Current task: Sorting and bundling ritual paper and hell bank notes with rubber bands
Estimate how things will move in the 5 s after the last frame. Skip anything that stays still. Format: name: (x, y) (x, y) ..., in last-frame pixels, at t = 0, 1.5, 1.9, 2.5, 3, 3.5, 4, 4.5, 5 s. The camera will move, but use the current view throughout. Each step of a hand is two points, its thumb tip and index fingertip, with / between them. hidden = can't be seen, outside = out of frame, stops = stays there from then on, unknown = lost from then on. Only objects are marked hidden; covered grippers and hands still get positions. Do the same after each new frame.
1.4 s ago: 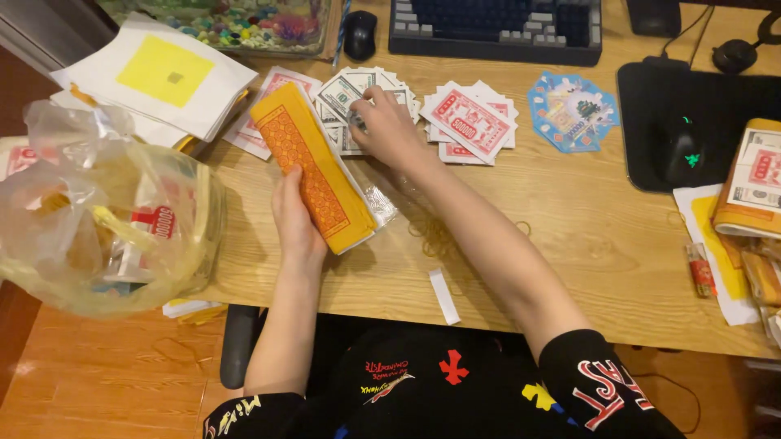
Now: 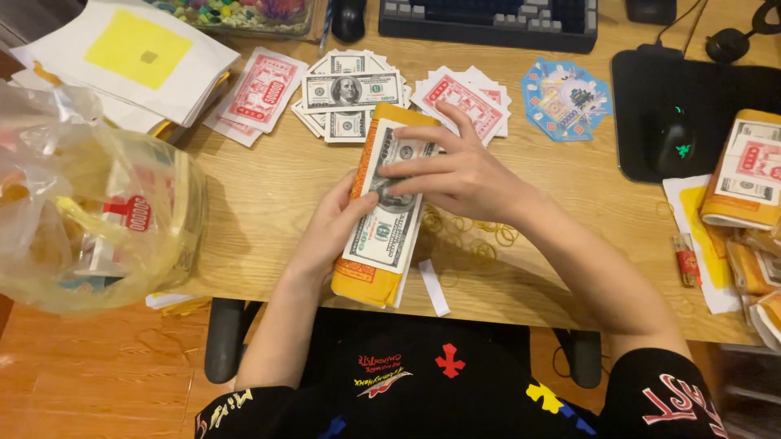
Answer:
folded orange ritual paper bundle: (386, 207) (368, 188) (384, 190) (379, 182) (368, 174) (384, 195) (395, 209) (392, 208) (424, 210)
imitation hundred-dollar note: (388, 195) (371, 178) (386, 183) (382, 182) (371, 170) (384, 180) (399, 197) (389, 193) (428, 219)
blue imitation banknote: (567, 99) (566, 97) (460, 165) hidden hidden hidden hidden hidden hidden
red and white hell bank note: (464, 107) (464, 107) (464, 107) (464, 107) (450, 104) (448, 99) (432, 203) (414, 198) (438, 234)
left hand: (379, 196)/(386, 168) (359, 180)/(355, 158) (372, 188)/(374, 164) (367, 188)/(361, 155) (356, 178)/(353, 150) (366, 185)/(365, 161) (381, 201)/(385, 163) (379, 195)/(386, 178) (424, 231)/(418, 194)
right hand: (409, 180)/(392, 191) (597, 81)/(604, 83) (469, 147)/(463, 139) (432, 145)/(412, 133) (454, 147)/(449, 96) (482, 152)/(463, 129) (455, 228)/(420, 213) (437, 282)/(424, 219) (440, 223)/(444, 198)

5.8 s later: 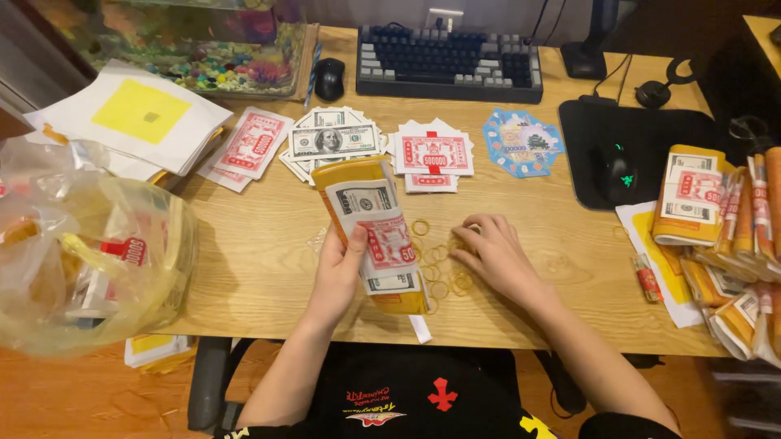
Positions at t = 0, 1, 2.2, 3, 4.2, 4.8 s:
folded orange ritual paper bundle: (372, 234) (413, 262) (411, 192) (477, 204) (475, 185) (646, 165)
imitation hundred-dollar note: (376, 237) (414, 264) hidden hidden (478, 191) (651, 161)
red and white hell bank note: (386, 243) (421, 273) hidden hidden (481, 203) (655, 165)
yellow rubber band: (456, 241) (444, 260) (441, 229) hidden (471, 201) hidden
left hand: (356, 227)/(362, 203) (400, 247)/(412, 239) (462, 237)/(438, 226) (352, 204)/(372, 218) (441, 213)/(432, 174) (417, 229)/(415, 196)
right hand: (455, 253)/(455, 234) (436, 252)/(433, 262) (448, 215)/(448, 204) (478, 219)/(487, 205) (511, 208)/(499, 231) (657, 193)/(659, 183)

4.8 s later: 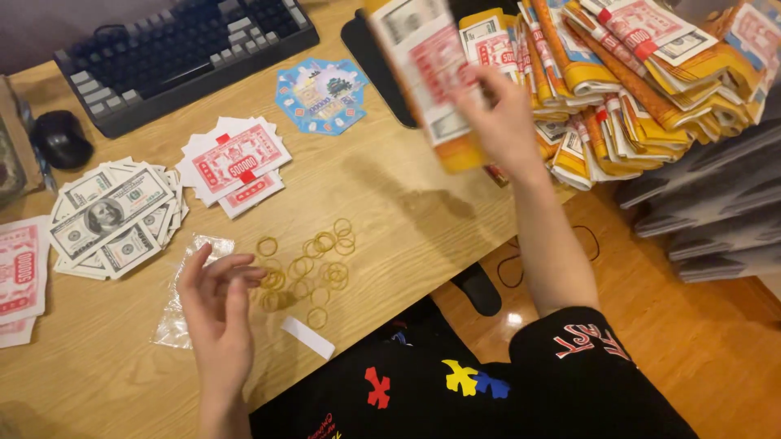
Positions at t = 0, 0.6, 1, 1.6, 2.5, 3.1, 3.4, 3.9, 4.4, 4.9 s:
folded orange ritual paper bundle: (430, 73) (520, 1) (531, 38) hidden hidden hidden hidden hidden hidden (439, 87)
red and white hell bank note: (439, 67) hidden hidden hidden hidden hidden hidden hidden hidden (419, 88)
clear plastic wrapper: (189, 290) (189, 290) (189, 290) (189, 290) (59, 396) (47, 408) stops
stack of white joss paper with yellow square: outside outside outside outside outside outside outside outside outside (234, 208)
left hand: (237, 281)/(210, 249) (179, 301)/(163, 276) (166, 307)/(162, 288) (65, 365)/(70, 341) (119, 418)/(80, 438) outside outside outside outside (286, 322)/(248, 284)
right hand: (452, 96)/(450, 84) outside (483, 33)/(496, 30) (404, 88)/(410, 112) (376, 123)/(379, 131) (374, 135)/(378, 147) (376, 140)/(377, 150) (371, 141)/(374, 151) (334, 174)/(336, 186) (304, 166)/(256, 176)

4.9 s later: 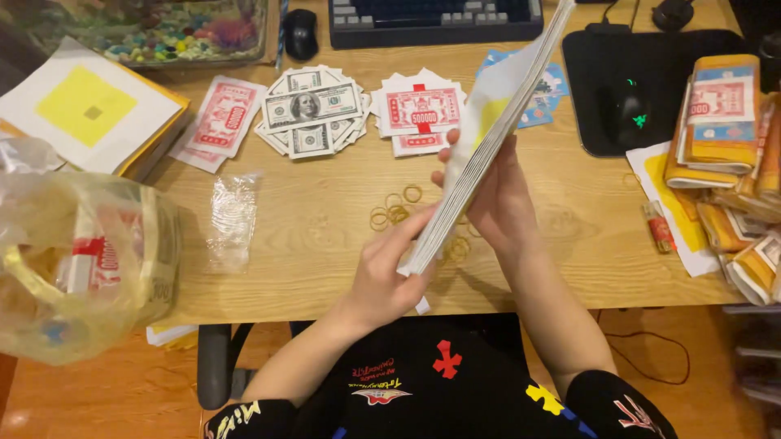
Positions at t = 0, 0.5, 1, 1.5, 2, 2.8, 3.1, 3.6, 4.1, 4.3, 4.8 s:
stack of white joss paper with yellow square: (488, 134) (406, 197) (445, 211) (449, 216) (446, 216) (510, 167) (477, 140) (316, 235) (318, 233) (319, 236) (306, 242)
stack of white joss paper with yellow square: hidden hidden hidden (402, 219) (405, 224) (227, 259) (275, 242) (266, 188) stops
left hand: (442, 253)/(439, 204) (399, 176)/(402, 152) (438, 200)/(425, 149) (422, 189)/(422, 150) (435, 194)/(421, 145) (256, 204)/(232, 151) (261, 206)/(248, 167) (269, 208)/(273, 207) (264, 207)/(240, 186) (330, 211)/(329, 176) (327, 221)/(326, 189)
right hand: (514, 133)/(459, 124) (426, 199)/(431, 133) (452, 239)/(465, 122) (444, 254)/(459, 126) (436, 254)/(458, 129) (555, 187)/(560, 153) (506, 181)/(518, 127) (299, 281)/(254, 261) (377, 249)/(369, 204) (386, 247)/(383, 206) (398, 247)/(384, 221)

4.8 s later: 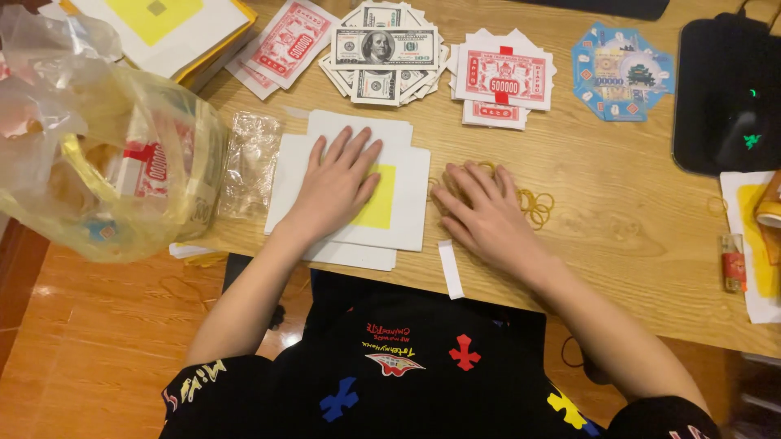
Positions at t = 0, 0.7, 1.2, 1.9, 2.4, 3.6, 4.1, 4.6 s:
thin stack of white joss paper with yellow square: (153, 10) (153, 10) (157, 3) outside outside (622, 183) (560, 206) (554, 217)
left hand: (375, 178)/(380, 144) (261, 24)/(257, 12) (200, 52)/(203, 20) (183, 54)/(191, 20) (152, 10)/(158, 22) (559, 226)/(543, 138) (540, 214)/(527, 131) (522, 199)/(529, 136)
right hand: (443, 221)/(435, 191) (480, 208)/(474, 192) (493, 199)/(488, 188) (491, 198)/(491, 187) (500, 196)/(491, 187) (520, 192)/(560, 135) (518, 214)/(536, 146) (521, 203)/(537, 133)

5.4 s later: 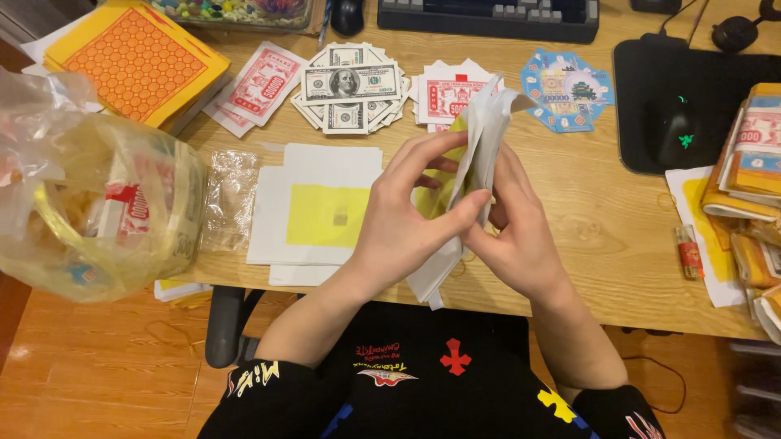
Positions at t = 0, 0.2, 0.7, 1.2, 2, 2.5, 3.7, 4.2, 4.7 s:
thin stack of white joss paper with yellow square: (471, 183) (471, 182) (470, 182) (468, 183) (466, 183) (465, 183) (457, 186) (540, 192) (343, 210)
thin stack of white joss paper with yellow square: hidden hidden hidden hidden hidden hidden (432, 159) (327, 211) (342, 154)
left hand: (485, 197)/(467, 136) (474, 189)/(466, 135) (476, 193)/(466, 140) (482, 197)/(466, 137) (476, 193)/(462, 136) (470, 192)/(463, 138) (425, 183)/(443, 147) (282, 181)/(277, 140) (262, 142)/(304, 170)
right hand: (457, 206)/(478, 128) (457, 207)/(478, 130) (457, 207)/(479, 130) (463, 199)/(477, 131) (463, 200)/(473, 128) (466, 198)/(475, 128) (477, 186)/(467, 146) (579, 176)/(578, 138) (313, 252)/(285, 213)

